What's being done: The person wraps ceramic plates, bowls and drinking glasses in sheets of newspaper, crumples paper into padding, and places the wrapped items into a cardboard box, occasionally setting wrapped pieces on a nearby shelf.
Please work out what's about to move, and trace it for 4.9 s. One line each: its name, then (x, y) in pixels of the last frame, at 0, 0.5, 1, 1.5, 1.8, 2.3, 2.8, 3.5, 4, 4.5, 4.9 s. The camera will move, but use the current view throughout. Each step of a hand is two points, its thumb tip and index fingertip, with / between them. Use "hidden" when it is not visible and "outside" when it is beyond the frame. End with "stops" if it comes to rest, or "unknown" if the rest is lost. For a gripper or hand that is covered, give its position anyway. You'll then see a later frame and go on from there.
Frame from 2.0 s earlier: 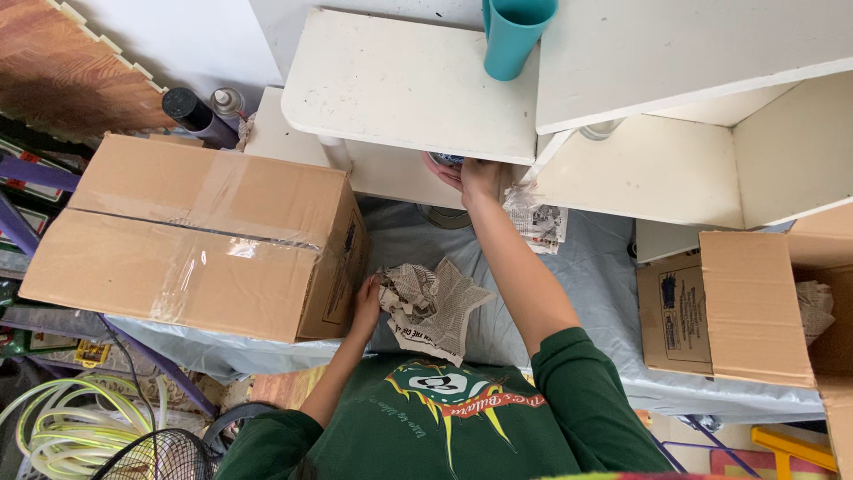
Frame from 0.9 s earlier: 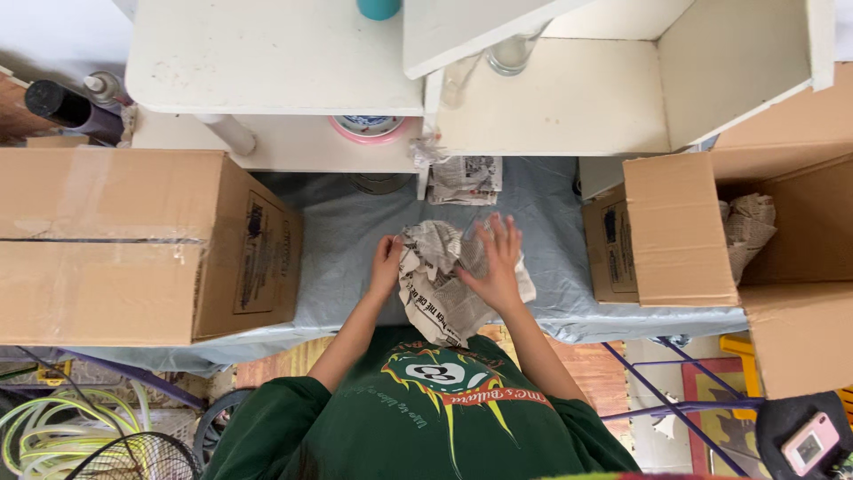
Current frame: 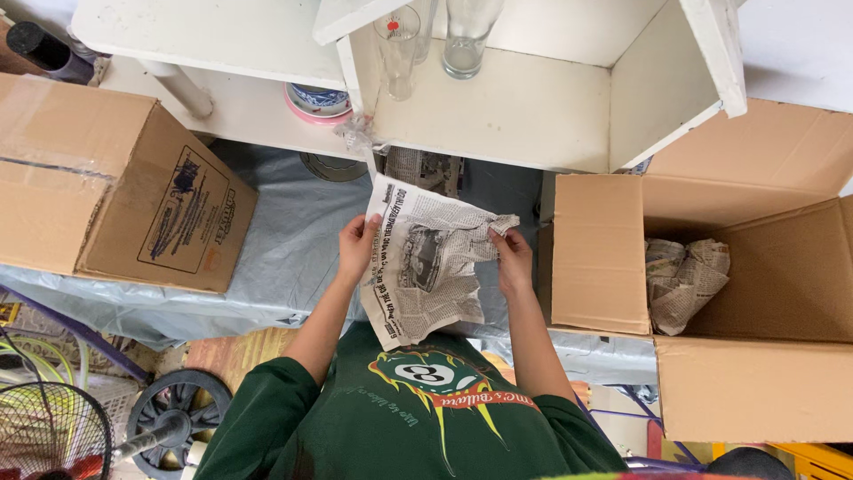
crumpled newspaper sheet: (429, 260) (432, 270) (429, 268) (426, 283) (425, 286) (422, 281) (426, 281) (440, 288) (434, 259) (432, 255) (431, 240)
left hand: (378, 215)/(382, 220) (410, 281)/(420, 258) (444, 290)/(452, 264) (388, 239)/(409, 235) (390, 242)/(411, 231) (353, 238)/(375, 236) (388, 271)/(374, 261) (425, 286)/(432, 278) (410, 261)/(410, 267) (396, 263)/(378, 247) (371, 222)/(373, 216)
right hand: (490, 228)/(495, 229) (481, 243)/(484, 232) (478, 266)/(485, 262) (477, 291)/(474, 272) (411, 294)/(419, 252) (441, 299)/(416, 284) (439, 299)/(426, 282) (440, 327)/(433, 318) (462, 250)/(484, 232) (409, 294)/(402, 261) (442, 221)/(448, 208)

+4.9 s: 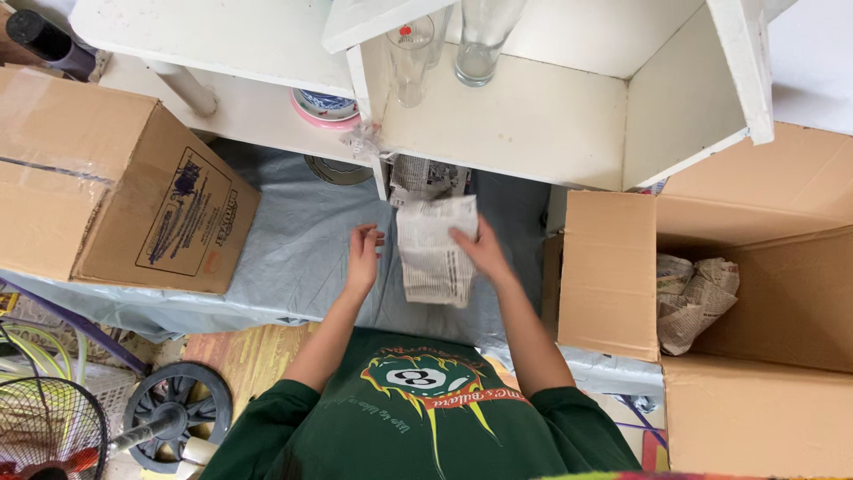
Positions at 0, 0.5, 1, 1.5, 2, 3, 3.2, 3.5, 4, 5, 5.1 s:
crumpled newspaper sheet: (436, 249) (420, 187) stops
newspaper-wrapped drinking glass: (689, 317) (689, 317) (689, 317) (689, 317) (689, 317) (680, 328) (695, 279) (709, 333) (514, 285) (453, 255) (458, 254)
left hand: (376, 230)/(378, 223) (422, 217)/(418, 184) (411, 241)/(406, 214) (414, 226)/(402, 198) (492, 242)/(499, 224) (647, 319)/(640, 313) (645, 321)/(642, 313) (597, 272)/(617, 267) (503, 310)/(514, 261) (445, 281)/(436, 221) (445, 282)/(437, 217)
right hand: (448, 232)/(454, 219) (420, 113)/(434, 97) (376, 146)/(393, 131) (403, 148)/(407, 133) (533, 349)/(522, 305) (667, 316)/(671, 308) (702, 298)/(723, 300) (680, 358)/(731, 366) (550, 296)/(555, 275) (462, 266)/(480, 236) (458, 270)/(481, 239)

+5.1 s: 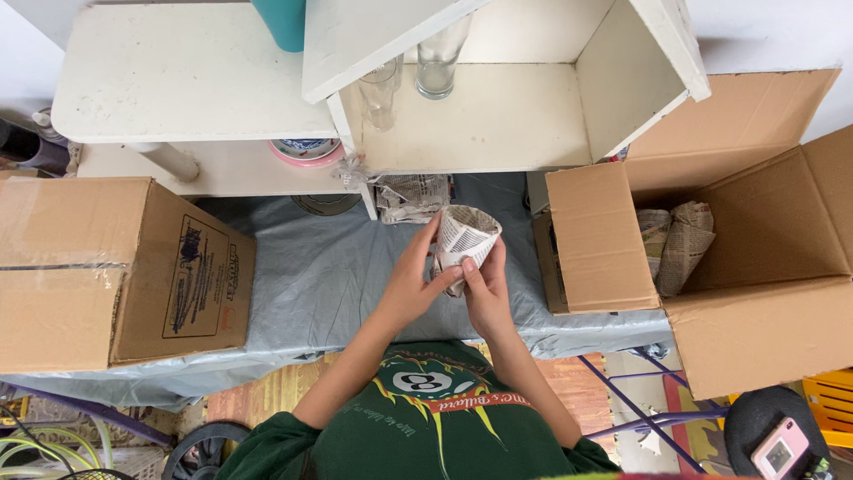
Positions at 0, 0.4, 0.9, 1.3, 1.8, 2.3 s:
newspaper-wrapped drinking glass: (464, 247) (456, 261) (447, 262) (442, 263) (456, 260) (460, 257)
left hand: (459, 274)/(439, 217) (456, 297)/(446, 222) (441, 273)/(461, 241) (441, 284)/(445, 234) (442, 282)/(447, 231) (442, 273)/(438, 225)
right hand: (468, 261)/(480, 228) (458, 295)/(475, 232) (454, 273)/(450, 248) (458, 264)/(461, 257) (505, 262)/(506, 249) (493, 288)/(516, 283)

